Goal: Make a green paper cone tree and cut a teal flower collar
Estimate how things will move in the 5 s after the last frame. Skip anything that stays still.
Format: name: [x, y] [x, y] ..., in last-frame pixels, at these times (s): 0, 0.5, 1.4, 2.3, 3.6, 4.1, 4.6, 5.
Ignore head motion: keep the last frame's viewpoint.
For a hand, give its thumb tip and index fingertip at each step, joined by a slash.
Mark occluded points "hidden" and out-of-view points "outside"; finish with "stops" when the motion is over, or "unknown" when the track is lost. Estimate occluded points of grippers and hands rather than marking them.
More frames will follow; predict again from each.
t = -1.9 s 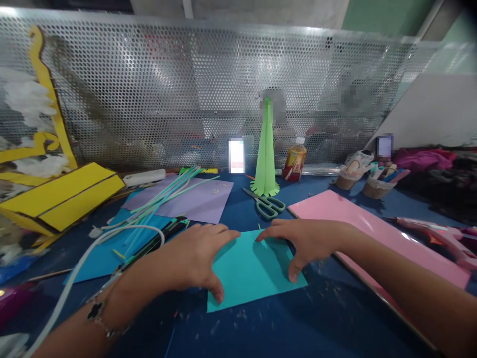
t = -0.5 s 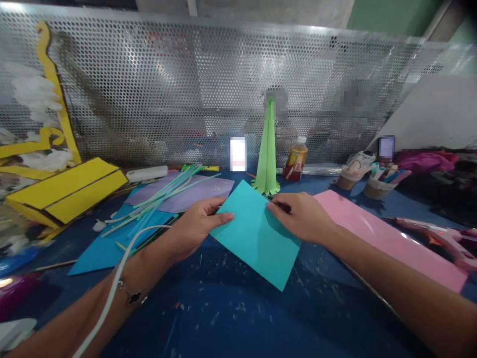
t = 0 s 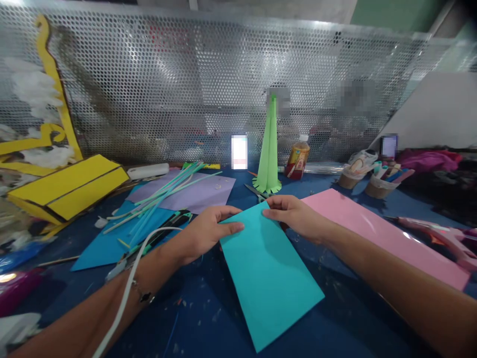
teal paper sheet: [270, 273] [278, 270] [273, 262] [267, 269] [269, 273] stops
left hand: [251, 226]/[249, 220] [247, 244]/[247, 238] [258, 260]/[253, 232] [233, 257]/[232, 241] [229, 256]/[231, 243] [216, 241]/[224, 239] [220, 246]/[234, 237] [222, 250]/[234, 240]
right hand: [259, 214]/[263, 217] [257, 218]/[265, 222] [263, 217]/[251, 216] [262, 249]/[248, 251] [260, 257]/[246, 260] [258, 261]/[246, 265] stops

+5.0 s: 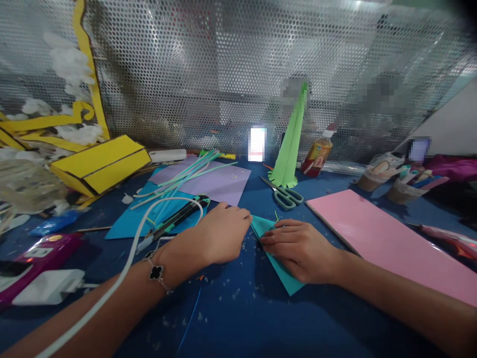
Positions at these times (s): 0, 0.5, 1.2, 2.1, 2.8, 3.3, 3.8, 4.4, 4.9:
teal paper sheet: [282, 264] [276, 257] [277, 257] [287, 263] [291, 264] [290, 264] [286, 262] [285, 254] [289, 253]
left hand: [239, 236]/[250, 229] [243, 242]/[253, 230] [250, 243]/[257, 240] [249, 247]/[253, 243] [249, 246]/[254, 240] [249, 248]/[254, 241] [251, 247]/[251, 243] [249, 251]/[256, 234] [260, 235]/[251, 240]
right hand: [276, 252]/[261, 255] [282, 259]/[261, 256] [275, 261]/[260, 254] [273, 250]/[261, 249] [265, 234]/[253, 221] [264, 234]/[255, 219] [273, 237]/[263, 223] [303, 242]/[287, 232] [318, 246]/[300, 237]

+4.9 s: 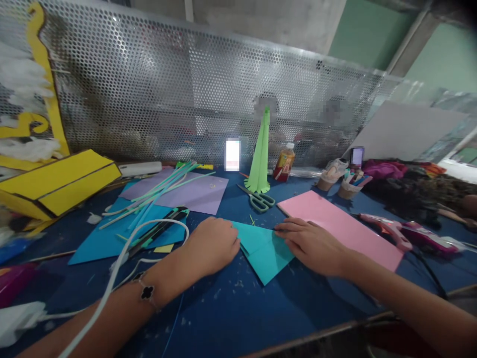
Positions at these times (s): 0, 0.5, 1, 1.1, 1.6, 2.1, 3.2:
teal paper sheet: [264, 251] [264, 250] [257, 241] [254, 244] [255, 245] [258, 229] [256, 189]
left hand: [238, 238]/[230, 244] [243, 237]/[245, 226] [237, 242]/[222, 242] [238, 245]/[219, 249] [237, 242]/[212, 253] [230, 236]/[228, 254] [239, 240]/[235, 253]
right hand: [287, 240]/[273, 235] [281, 244]/[274, 240] [250, 217]/[271, 216] [248, 217]/[265, 219] [252, 214]/[268, 223] [268, 181]/[267, 209] [250, 204]/[261, 222]

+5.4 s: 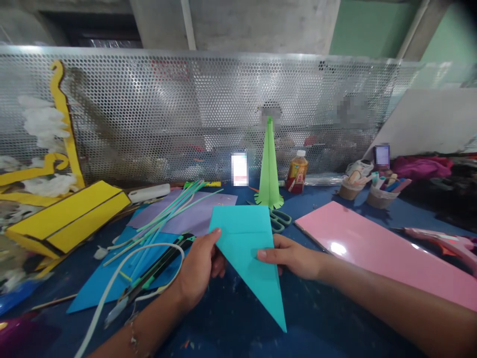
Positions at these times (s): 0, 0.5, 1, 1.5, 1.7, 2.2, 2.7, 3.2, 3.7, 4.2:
teal paper sheet: [250, 249] [225, 216] [206, 203] [191, 196] [195, 197] [182, 194] [212, 208] [202, 207] [211, 216] [206, 215]
green-handled scissors: [277, 219] [277, 219] [268, 219] [261, 230] [261, 232] [269, 216] [274, 236] [266, 242] [256, 257] [256, 251]
left hand: [224, 227]/[216, 263] [245, 237]/[245, 242] [228, 234]/[228, 227] [208, 228]/[208, 227] [209, 230]/[209, 229] [203, 225]/[201, 225] [228, 223]/[230, 231] [233, 227]/[226, 227] [243, 236]/[239, 237] [239, 234]/[233, 239]
right hand: [255, 255]/[260, 269] [260, 225]/[260, 239] [279, 225]/[277, 219] [272, 233]/[270, 229] [270, 237]/[264, 227] [269, 222]/[268, 225] [257, 246]/[263, 233] [250, 254]/[261, 240] [239, 266]/[251, 254] [241, 262]/[259, 258]

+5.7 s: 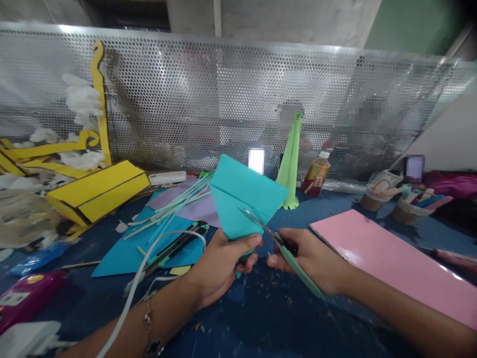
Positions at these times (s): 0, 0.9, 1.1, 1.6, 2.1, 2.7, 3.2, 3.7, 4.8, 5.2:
teal paper sheet: [243, 202] [246, 200] [249, 199] [255, 204] [261, 210] [262, 217] [254, 237] [251, 243] [238, 252] [250, 221]
green-handled scissors: [282, 249] [282, 243] [284, 246] [283, 245] [286, 249] [289, 250] [286, 257] [291, 242] [293, 246] [293, 229]
left hand: [267, 235]/[254, 240] [259, 222]/[251, 236] [260, 221]/[252, 236] [265, 228]/[258, 239] [270, 238]/[264, 250] [272, 249]/[257, 262] [271, 260]/[259, 272] [261, 223]/[253, 247] [255, 252]/[240, 269] [255, 223]/[250, 226]
right hand: [262, 264]/[282, 258] [267, 265]/[293, 261] [268, 269]/[280, 257] [266, 268]/[281, 259] [269, 270]/[278, 256] [272, 271]/[264, 253] [265, 278]/[263, 256] [277, 267]/[293, 263] [281, 270]/[301, 265] [286, 244]/[281, 248]

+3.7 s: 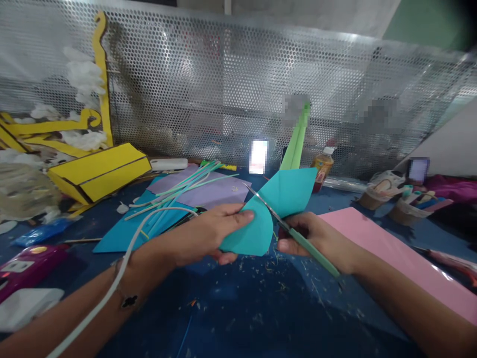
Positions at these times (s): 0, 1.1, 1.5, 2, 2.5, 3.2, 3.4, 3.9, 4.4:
teal paper sheet: [250, 229] [237, 237] [250, 208] [252, 212] [235, 204] [237, 207] [237, 208] [234, 206] [241, 209]
green-handled scissors: [289, 231] [291, 235] [292, 219] [288, 232] [284, 229] [276, 246] [276, 246] [274, 243] [282, 243]
left hand: [262, 210]/[252, 233] [254, 238]/[238, 252] [256, 211]/[250, 213] [257, 214]/[259, 214] [255, 209]/[248, 212] [259, 215]/[254, 225] [261, 214]/[255, 224] [263, 214]/[252, 223] [264, 219]/[257, 231]
right hand: [274, 253]/[290, 251] [277, 256]/[297, 254] [285, 232]/[279, 238] [263, 252]/[276, 246] [265, 240]/[273, 234] [257, 256]/[268, 248] [256, 257]/[269, 249] [256, 251]/[272, 253] [262, 261]/[273, 253]

